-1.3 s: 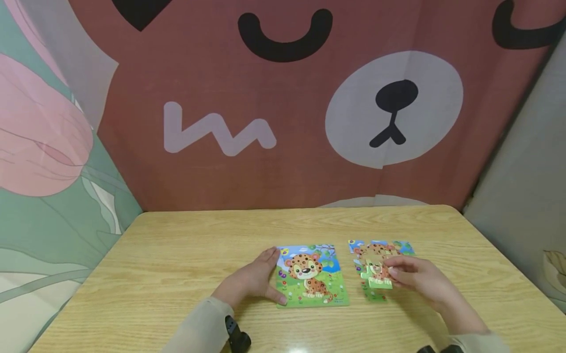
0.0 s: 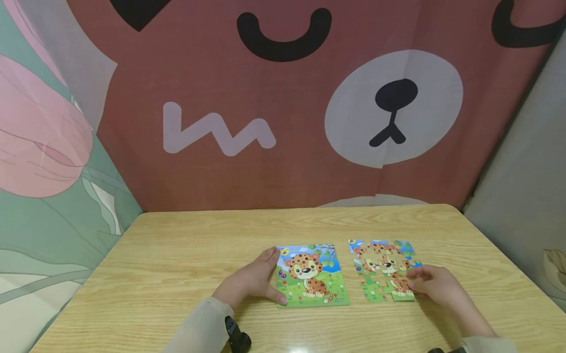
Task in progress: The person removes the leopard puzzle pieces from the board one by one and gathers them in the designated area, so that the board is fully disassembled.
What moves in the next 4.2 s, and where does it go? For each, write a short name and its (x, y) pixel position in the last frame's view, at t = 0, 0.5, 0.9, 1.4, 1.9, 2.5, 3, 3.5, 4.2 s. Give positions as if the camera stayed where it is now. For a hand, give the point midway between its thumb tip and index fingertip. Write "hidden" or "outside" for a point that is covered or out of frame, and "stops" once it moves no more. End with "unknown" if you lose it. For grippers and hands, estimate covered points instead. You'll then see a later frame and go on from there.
right hand: (411, 279) (410, 275) (398, 268) (379, 259) (357, 266) (335, 278) (326, 284) (326, 287) (330, 279)

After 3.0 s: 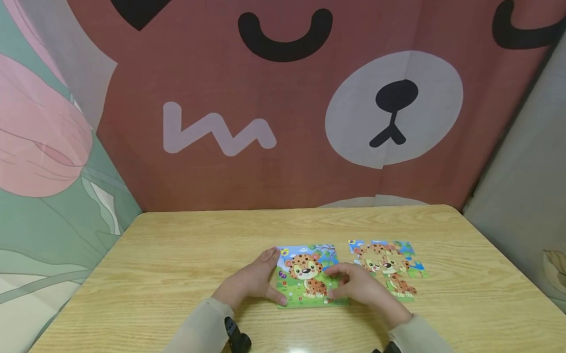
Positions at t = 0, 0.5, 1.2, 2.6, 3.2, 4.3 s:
green corner puzzle piece with leopard tail: (335, 292) (334, 291) (334, 288) (397, 277) (426, 287) (427, 290)
right hand: (326, 285) (326, 288) (330, 280) (397, 264) (427, 273) (431, 281)

